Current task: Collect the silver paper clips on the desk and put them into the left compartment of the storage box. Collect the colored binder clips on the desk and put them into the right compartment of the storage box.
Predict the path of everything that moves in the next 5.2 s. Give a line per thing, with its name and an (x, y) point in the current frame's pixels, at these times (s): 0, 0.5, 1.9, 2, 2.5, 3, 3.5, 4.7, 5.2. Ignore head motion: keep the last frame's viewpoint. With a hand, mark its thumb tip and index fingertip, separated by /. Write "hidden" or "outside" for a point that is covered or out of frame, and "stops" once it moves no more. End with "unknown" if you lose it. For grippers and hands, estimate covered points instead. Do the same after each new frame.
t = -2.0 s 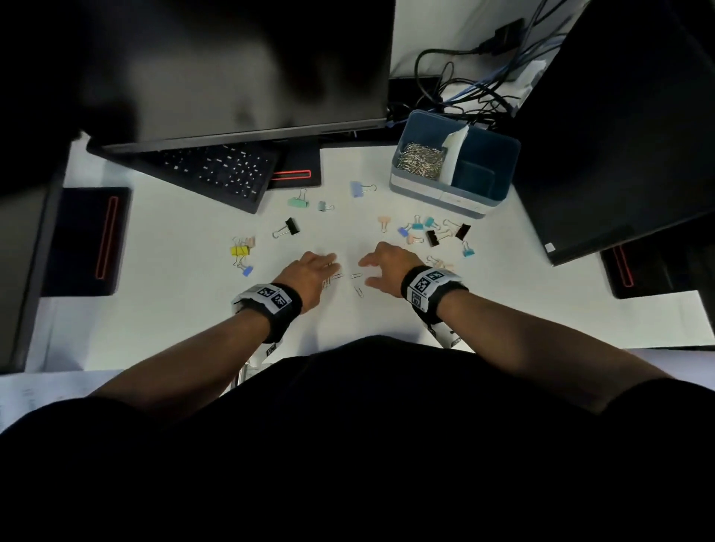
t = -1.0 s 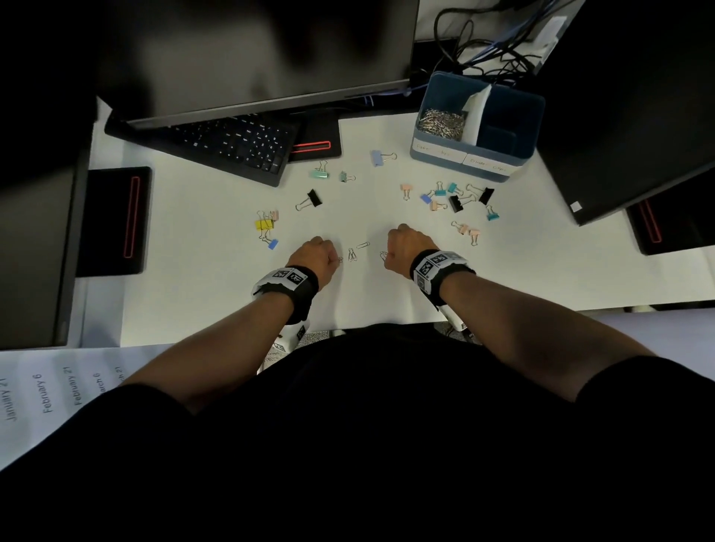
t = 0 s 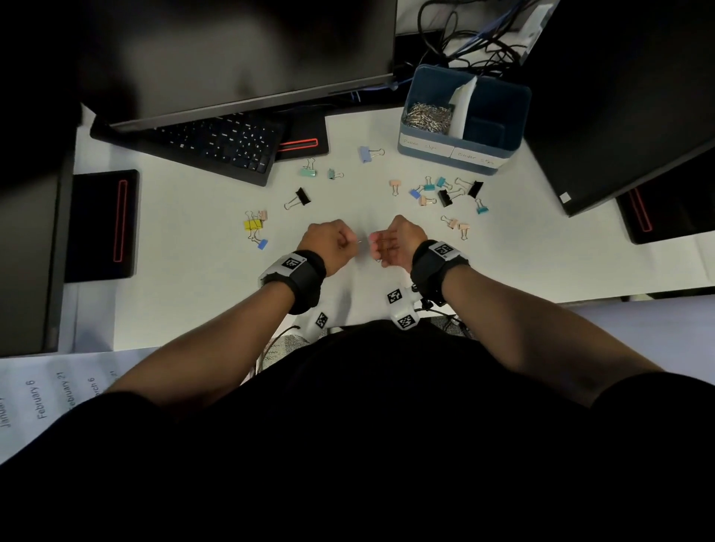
silver paper clip: (356, 241) (356, 241) (356, 241) (356, 241) (356, 241) (356, 241) (399, 229) hidden hidden
black binder clip: (302, 197) (302, 197) (302, 197) (302, 197) (302, 197) (302, 197) (302, 197) (313, 204) (215, 225)
left hand: (354, 243)/(352, 243) (349, 242)/(323, 249) (376, 255)/(373, 253) (376, 255)/(369, 255) (347, 238)/(344, 230) (352, 242)/(344, 251) (390, 231)/(386, 232) (316, 206)/(312, 195) (218, 217)/(223, 234)
right hand: (391, 232)/(375, 243) (408, 224)/(412, 234) (415, 218)/(421, 230) (413, 219)/(420, 232) (407, 220)/(410, 233) (405, 222)/(408, 236) (407, 225)/(394, 229) (441, 66)/(432, 75) (333, 174)/(324, 158)

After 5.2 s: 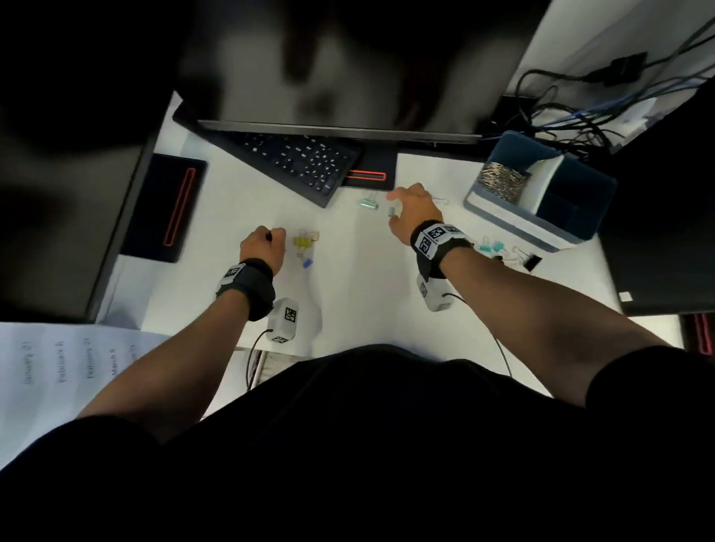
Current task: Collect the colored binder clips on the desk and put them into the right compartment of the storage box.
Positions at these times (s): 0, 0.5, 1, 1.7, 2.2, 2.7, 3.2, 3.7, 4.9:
mint green binder clip: (369, 203) (369, 203) (376, 202) (405, 219) (411, 223) hidden hidden hidden hidden
small green binder clip: (392, 211) hidden hidden hidden (412, 234) hidden hidden hidden hidden
large pale blue binder clip: (429, 200) (429, 200) (429, 200) (429, 200) (429, 200) (431, 198) (433, 196) (427, 229) (460, 296)
bunch of yellow and pink binder clips: (304, 240) (304, 240) (291, 238) (271, 234) (278, 256) (277, 258) (276, 260) (275, 261) hidden
small blue binder clip: (307, 263) (307, 263) (307, 263) (307, 263) (307, 263) (307, 263) (307, 263) (307, 263) (324, 259)
left hand: (274, 230)/(274, 247) (292, 241)/(285, 236) (319, 235)/(310, 226) (266, 217)/(274, 235) (292, 253)/(293, 252) (296, 236)/(279, 245) (295, 237)/(283, 240) (294, 265)/(282, 266) (329, 263)/(311, 270)
right hand: (395, 216)/(390, 198) (389, 236)/(380, 228) (361, 200)/(383, 190) (397, 210)/(400, 220) (399, 218)/(390, 217) (420, 192)/(426, 215) (425, 202)/(437, 189) (416, 232)/(418, 229) (468, 292)/(463, 295)

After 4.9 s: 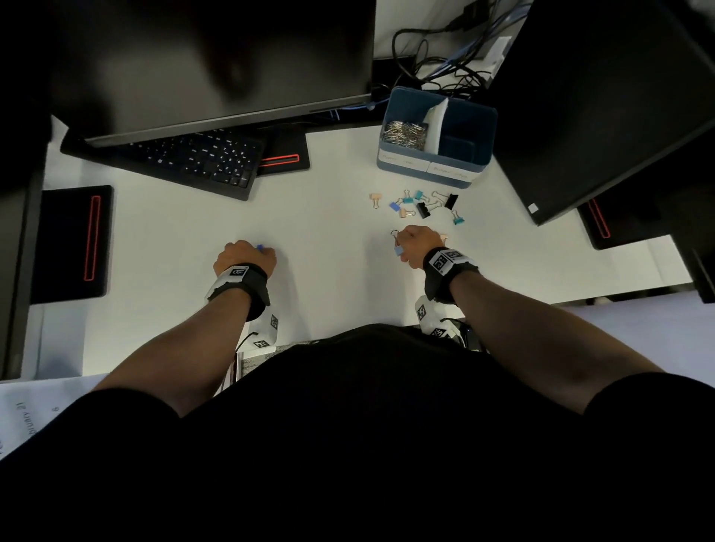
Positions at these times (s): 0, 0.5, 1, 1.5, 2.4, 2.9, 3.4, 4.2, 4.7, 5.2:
large pale blue binder clip: (399, 249) (446, 230) (471, 133) (459, 134) (439, 137) stops
teal binder clip: (458, 220) (458, 220) (458, 220) (458, 220) (458, 220) (458, 228) (462, 230) hidden hidden (492, 143)
left hand: (265, 249)/(251, 262) (280, 237)/(258, 254) (427, 117)/(425, 143) (485, 110)/(476, 110) (389, 207)/(392, 202) (387, 192)/(392, 189) (415, 218)/(396, 198) (401, 219)/(396, 211) (430, 196)/(427, 193) (457, 122)/(465, 116)
right hand: (402, 240)/(399, 245) (451, 239)/(455, 223) (489, 112)/(475, 128) (519, 114)/(507, 130) (468, 190)/(460, 188) (463, 210)/(480, 219) (464, 228)/(465, 227) (442, 237)/(451, 224) (446, 236)/(452, 233) (504, 114)/(490, 125)

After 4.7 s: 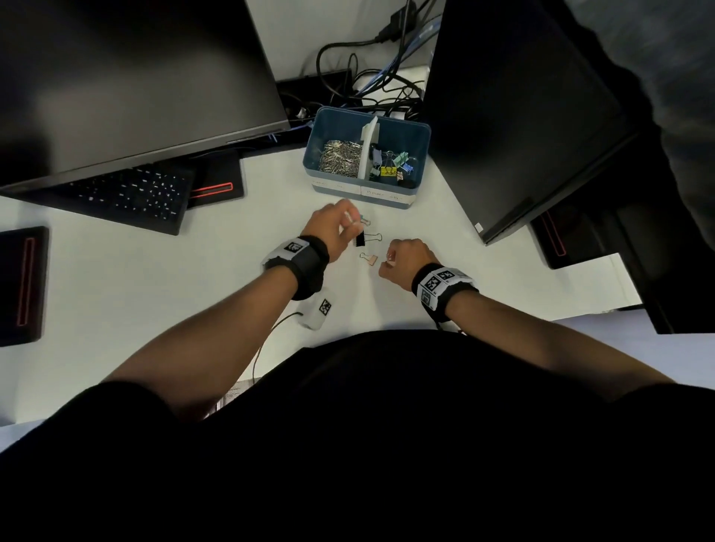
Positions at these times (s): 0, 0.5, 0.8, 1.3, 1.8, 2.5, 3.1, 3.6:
black binder clip: (360, 239) (360, 239) (360, 239) (360, 239) (355, 252) (369, 253) (394, 237) hidden
teal binder clip: (341, 224) (341, 224) (341, 224) (341, 224) (341, 224) (341, 224) (341, 224) (327, 250)
teal binder clip: (359, 219) (359, 219) (359, 219) (359, 219) (350, 239) (346, 240) hidden hidden
left hand: (359, 223)/(356, 221) (381, 144)/(389, 137) (355, 151)/(360, 153) (351, 254)/(356, 225) (344, 250)/(344, 229) (348, 239)/(349, 231) (310, 225)/(324, 236) (344, 248)/(316, 245)
right hand: (382, 264)/(390, 259) (425, 135)/(411, 147) (407, 105)/(405, 134) (378, 246)/(369, 225) (358, 247)/(361, 240) (382, 255)/(374, 240) (384, 243)/(389, 233) (364, 277)/(384, 268)

